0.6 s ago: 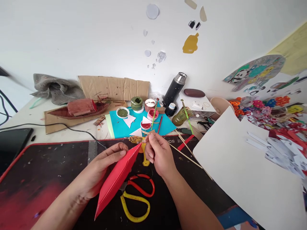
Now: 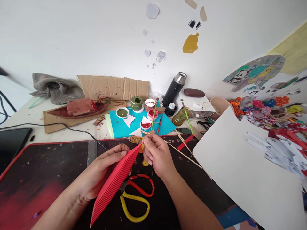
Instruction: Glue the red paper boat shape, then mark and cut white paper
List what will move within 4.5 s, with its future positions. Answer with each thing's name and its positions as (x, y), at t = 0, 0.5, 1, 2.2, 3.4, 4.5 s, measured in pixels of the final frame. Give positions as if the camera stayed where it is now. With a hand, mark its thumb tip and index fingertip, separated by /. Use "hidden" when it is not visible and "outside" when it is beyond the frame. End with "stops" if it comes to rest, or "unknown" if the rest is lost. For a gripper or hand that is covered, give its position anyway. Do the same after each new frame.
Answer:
red paper boat shape: (116, 181) (114, 182) (113, 182) (121, 182) (126, 158) (128, 159)
left hand: (129, 153)/(126, 155) (132, 153)/(132, 156) (134, 156)/(134, 160) (136, 161)/(142, 155) (127, 149)/(127, 141) (126, 145)/(126, 141)
right hand: (144, 137)/(144, 144) (143, 138)/(139, 143) (142, 139)/(142, 145) (142, 138)/(145, 145) (123, 154)/(128, 147) (130, 149)/(131, 149)

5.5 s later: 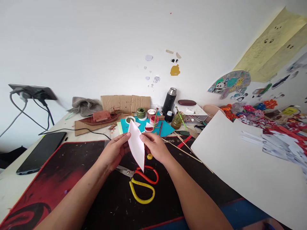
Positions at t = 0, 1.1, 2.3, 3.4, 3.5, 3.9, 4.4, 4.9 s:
red paper boat shape: (136, 145) (137, 145) (138, 138) (137, 136) (138, 136) (138, 136) (125, 129) (122, 128)
left hand: (133, 134)/(134, 134) (134, 133)/(134, 134) (138, 137)/(137, 137) (133, 134)/(134, 135) (133, 134)/(134, 135) (135, 135)/(134, 135) (124, 130)/(123, 129) (121, 130)/(123, 127)

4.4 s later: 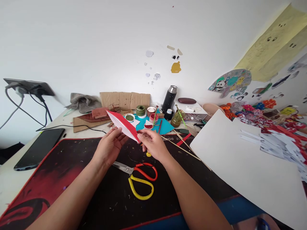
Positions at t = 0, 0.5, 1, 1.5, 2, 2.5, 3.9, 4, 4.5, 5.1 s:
red paper boat shape: (124, 126) (122, 125) (121, 125) (125, 124) (126, 120) (122, 123) (114, 120) stops
left hand: (124, 127)/(122, 127) (120, 127)/(122, 124) (122, 127)/(123, 125) (125, 128)/(123, 128) (134, 134)/(131, 135) (133, 133)/(130, 134) (133, 133)/(129, 132) (132, 132)/(128, 131) stops
right hand: (136, 134)/(136, 134) (136, 134)/(134, 142) (135, 137)/(135, 144) (133, 138)/(135, 142) (133, 137)/(135, 141) (134, 135)/(136, 140) stops

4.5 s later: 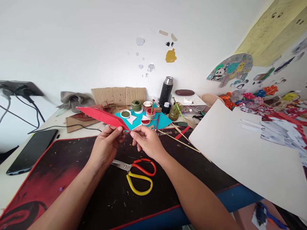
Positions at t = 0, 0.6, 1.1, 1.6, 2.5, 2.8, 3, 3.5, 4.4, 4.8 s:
red paper boat shape: (105, 118) (104, 118) (106, 119) (109, 110) (104, 118) (105, 119) (106, 119) (105, 120) stops
left hand: (124, 128)/(121, 129) (124, 128)/(120, 129) (130, 130)/(127, 131) (117, 123)/(117, 126) (109, 121)/(116, 119) (111, 120)/(117, 121) (111, 121)/(117, 121) (115, 124)/(119, 123) stops
right hand: (130, 133)/(131, 135) (131, 133)/(132, 136) (130, 132)/(130, 137) (134, 126)/(133, 134) (132, 129)/(132, 134) (131, 130)/(133, 133) (131, 129)/(133, 133) (134, 130)/(136, 135) (135, 127)/(137, 131) (135, 129)/(136, 132)

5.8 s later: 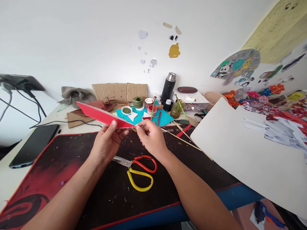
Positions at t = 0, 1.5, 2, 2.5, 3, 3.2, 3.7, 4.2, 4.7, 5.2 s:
red paper boat shape: (103, 116) (104, 116) (105, 116) (104, 116) (106, 117) (105, 117) (105, 115) (127, 121) (133, 124) (134, 127)
left hand: (118, 120)/(121, 121) (118, 120)/(120, 121) (118, 121)/(121, 121) (116, 120)/(120, 120) (119, 121)/(123, 122) (118, 121)/(122, 122) (116, 120)/(121, 120) (124, 124)/(132, 129) (130, 128)/(134, 133) (132, 128)/(133, 124)
right hand: (137, 127)/(138, 130) (136, 127)/(137, 130) (137, 129)/(139, 131) (135, 126)/(136, 129) (134, 127)/(136, 130) (134, 127)/(135, 130) (133, 127)/(135, 131) (135, 121)/(137, 125) (137, 120)/(137, 123) (134, 124)/(136, 127)

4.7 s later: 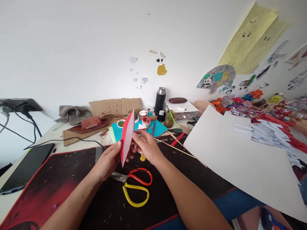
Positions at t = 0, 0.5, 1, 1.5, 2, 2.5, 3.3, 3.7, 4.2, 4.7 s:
red paper boat shape: (128, 137) (128, 140) (122, 142) (124, 152) (124, 154) (126, 159) (125, 154) stops
small wooden glue stick: (138, 135) (136, 137) (134, 138) (138, 133) hidden hidden (145, 127) (145, 126) hidden hidden
left hand: (124, 141)/(128, 146) (126, 141)/(127, 137) (120, 141)/(119, 139) (132, 151)/(132, 153) (131, 155)/(135, 157) (133, 160)/(137, 161) (133, 156)/(134, 151) (133, 155)/(134, 151) (134, 156)/(134, 152) (133, 155)/(132, 153)
right hand: (131, 133)/(132, 135) (128, 137)/(131, 139) (127, 139)/(129, 140) (132, 133)/(131, 132) (132, 132)/(133, 137) (138, 128)/(139, 134) (140, 127)/(140, 129) (141, 127)/(141, 129) stops

